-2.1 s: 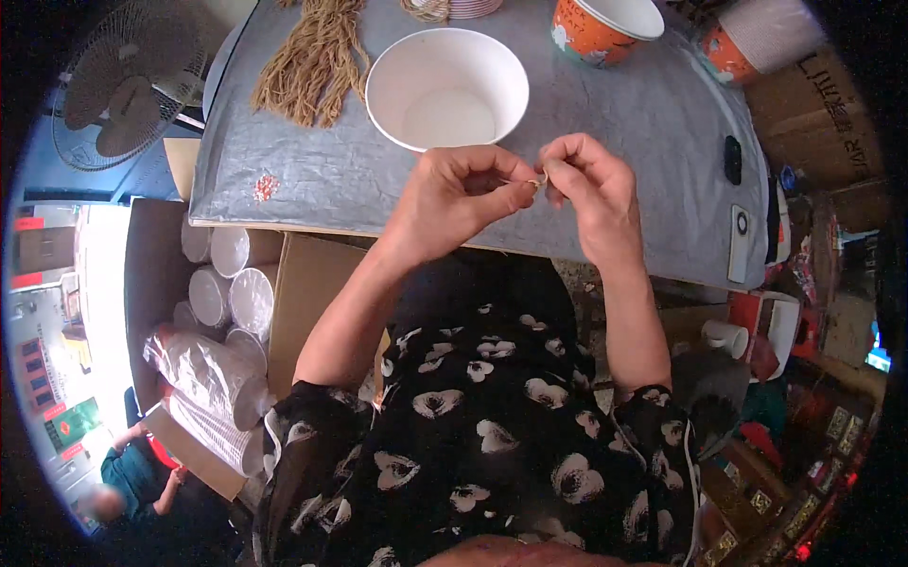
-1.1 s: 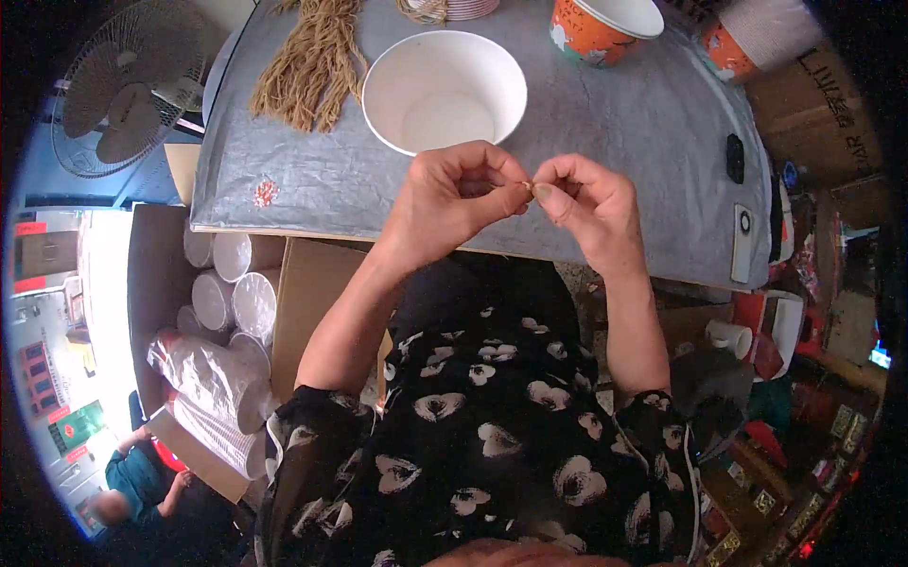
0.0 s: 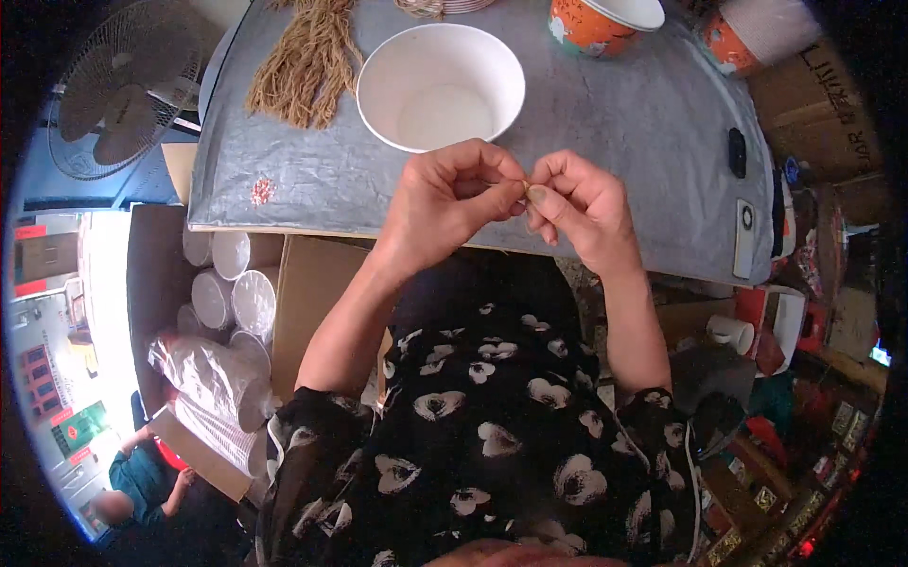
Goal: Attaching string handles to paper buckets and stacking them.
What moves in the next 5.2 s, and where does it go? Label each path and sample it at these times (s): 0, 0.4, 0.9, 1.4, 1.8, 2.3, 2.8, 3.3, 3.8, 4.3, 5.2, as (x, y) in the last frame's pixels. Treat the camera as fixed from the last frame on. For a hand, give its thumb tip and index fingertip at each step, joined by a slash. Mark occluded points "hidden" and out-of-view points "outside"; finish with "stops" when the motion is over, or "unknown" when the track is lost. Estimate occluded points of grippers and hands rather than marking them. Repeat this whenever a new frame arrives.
tan twine string: (525, 186) (525, 185) (530, 183) (526, 180) (528, 179) (534, 174) (537, 174) (536, 177) (537, 177) (577, 190) (607, 154)
left hand: (518, 187)/(519, 181) (513, 186)/(514, 181) (518, 190)/(519, 179) (521, 188)/(519, 181) (520, 184)/(520, 179) (522, 184)/(524, 180) (519, 179)/(525, 176) (521, 181)/(527, 177) (518, 177)/(521, 179) (559, 199)/(563, 178) (472, 152)/(471, 141)
right hand: (533, 188)/(532, 188) (547, 183)/(535, 186) (544, 175)/(537, 182) (547, 176)/(539, 182) (544, 175)/(535, 180) (551, 170)/(542, 175) (563, 166)/(552, 167) (557, 171)/(545, 174) (564, 184)/(561, 184) (584, 200)/(589, 200) (720, 182)/(708, 181)

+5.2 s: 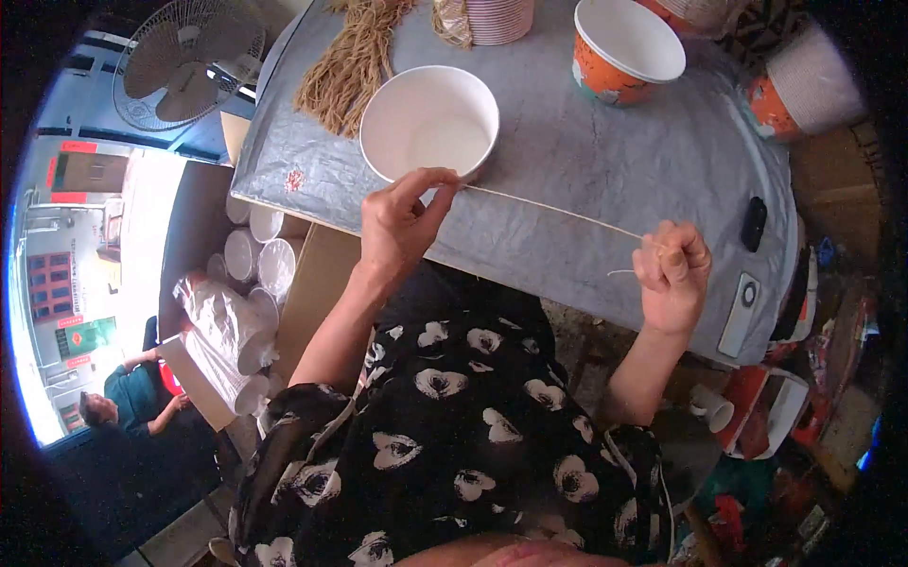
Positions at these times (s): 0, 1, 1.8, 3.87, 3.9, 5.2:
orange paper bucket with white interior: (430, 125) (430, 125) (430, 125) (468, 99) (469, 107) (466, 133)
tan twine string: (560, 211) (564, 183) (540, 148) (503, 76) (503, 81) (484, 115)
left hand: (450, 189)/(451, 179) (554, 240)/(558, 230) (502, 225)/(512, 193) (424, 160)/(416, 135) (423, 165)/(416, 143) (416, 201)/(415, 183)
right hand: (674, 257)/(666, 254) (643, 203)/(626, 195) (573, 163)/(554, 159) (469, 114)/(474, 119) (469, 125)/(474, 132) (461, 180)/(470, 183)

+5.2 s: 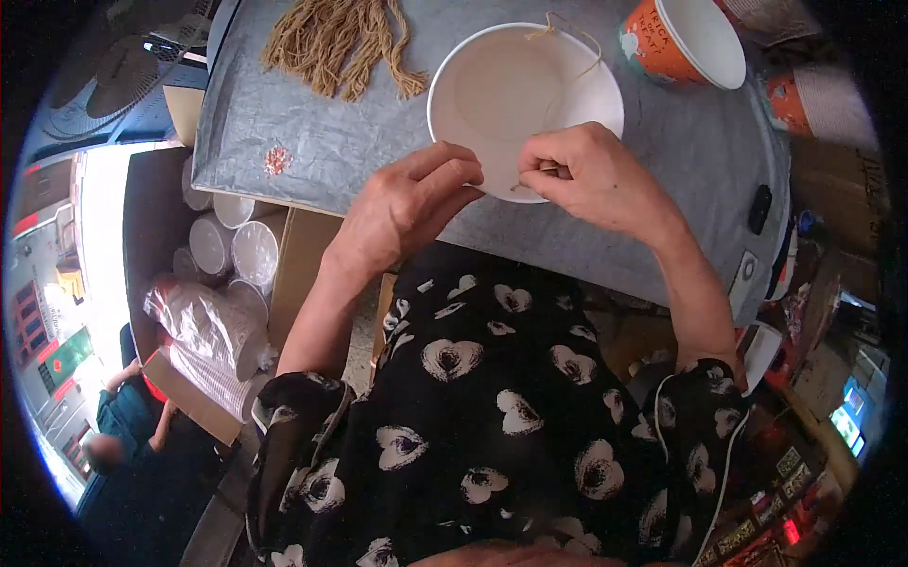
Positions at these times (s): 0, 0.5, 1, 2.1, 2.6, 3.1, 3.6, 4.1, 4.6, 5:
orange paper bucket with white interior: (525, 109) (526, 109) (531, 102) (549, 89) (568, 104) (547, 94) (551, 94) (529, 108) (523, 101) (537, 102)
tan twine string: (562, 96) (564, 92) (564, 89) (536, 53) (539, 74) (512, 61) (522, 61) (513, 104) (513, 100) (534, 93)
left hand: (474, 196)/(476, 176) (475, 194)/(476, 176) (488, 192)/(497, 170) (532, 111)/(538, 114) (563, 120)/(575, 135) (561, 145)/(570, 130) (545, 143)/(552, 128) (501, 193)/(510, 181) (486, 178)/(505, 168) (509, 138)/(500, 103)
right hand: (532, 174)/(539, 175) (534, 176)/(538, 175) (528, 173)/(536, 172) (560, 158)/(579, 129) (578, 141)/(598, 123) (593, 147)/(598, 142) (596, 155)/(600, 153) (587, 115)/(580, 94) (549, 83)/(550, 77) (554, 90)/(557, 82)

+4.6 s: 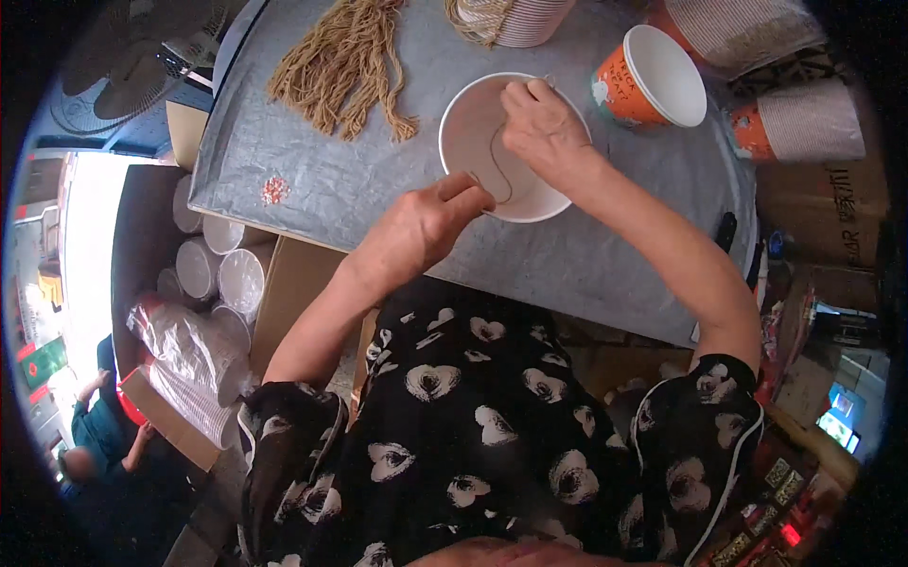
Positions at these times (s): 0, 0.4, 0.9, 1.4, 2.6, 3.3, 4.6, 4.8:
orange paper bucket with white interior: (504, 147) (516, 149) (516, 149) (516, 149) (516, 149) (516, 149) (506, 198) (505, 199)
tan twine string: (494, 146) (513, 140) (537, 112) (534, 148) (542, 176) (570, 154) (518, 207) (513, 207)
left hand: (469, 216)/(486, 207) (490, 180)/(484, 149) (478, 139)/(483, 146) (493, 188)/(489, 180) (502, 205)/(501, 199) (461, 209)/(466, 191) (465, 282)/(490, 265) (472, 284)/(495, 263)
right hand: (527, 131)/(528, 125) (530, 138)/(533, 130) (591, 97)/(591, 97) (528, 163)/(516, 140) (529, 205)/(513, 176) (540, 196)/(537, 200) (525, 254)/(528, 259) (525, 256)/(529, 259)

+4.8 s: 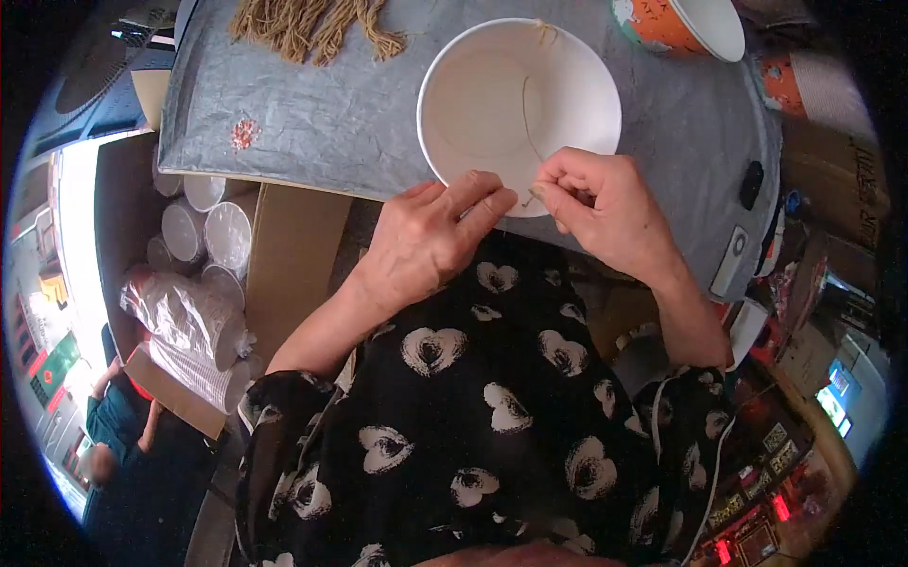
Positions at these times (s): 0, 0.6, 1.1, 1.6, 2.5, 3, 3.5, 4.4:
orange paper bucket with white interior: (519, 116) (520, 115) (500, 81) (574, 77) (552, 69) (552, 62) (543, 63) (469, 22)
tan twine string: (528, 128) (530, 123) (513, 87) (548, 51) (528, 49) (539, 51) (535, 56) (468, 28)
left hand: (479, 220)/(507, 194) (488, 220)/(516, 200) (487, 175)/(513, 161) (538, 110)/(551, 102) (551, 106)/(563, 95) (554, 109)/(564, 96) (548, 112)/(553, 92) (479, 116)/(482, 96)
right hand: (544, 186)/(548, 190) (544, 187)/(550, 188) (568, 151)/(569, 116) (566, 119)/(587, 93) (589, 113)/(599, 106) (563, 112)/(589, 100) (588, 132)/(598, 130) (547, 131)/(543, 114)

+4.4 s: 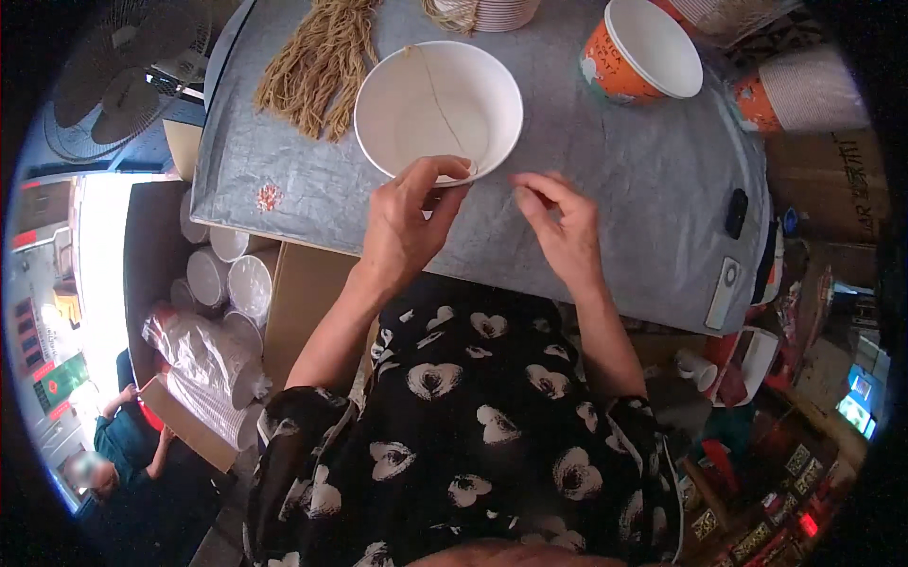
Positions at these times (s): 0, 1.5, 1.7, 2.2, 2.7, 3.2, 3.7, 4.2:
orange paper bucket with white interior: (438, 112) (423, 94) (423, 94) (423, 94) (424, 94) (441, 100) (448, 93) (434, 102)
tan twine string: (443, 113) (460, 175) (458, 159) (452, 148) (462, 139) (472, 146) (472, 117) (468, 165)
left hand: (457, 189)/(458, 172) (449, 165)/(463, 170) (467, 175)/(480, 184) (493, 225)/(493, 220) (468, 153)/(445, 159) (466, 146)/(463, 142) (477, 128)/(483, 114) (458, 150)/(464, 83)
right hand: (519, 196)/(515, 181) (497, 243)/(485, 249) (502, 240)/(489, 246) (523, 225)/(513, 227) (538, 196)/(543, 191) (516, 155)/(518, 150) (502, 179)/(504, 173) (488, 162)/(491, 166)

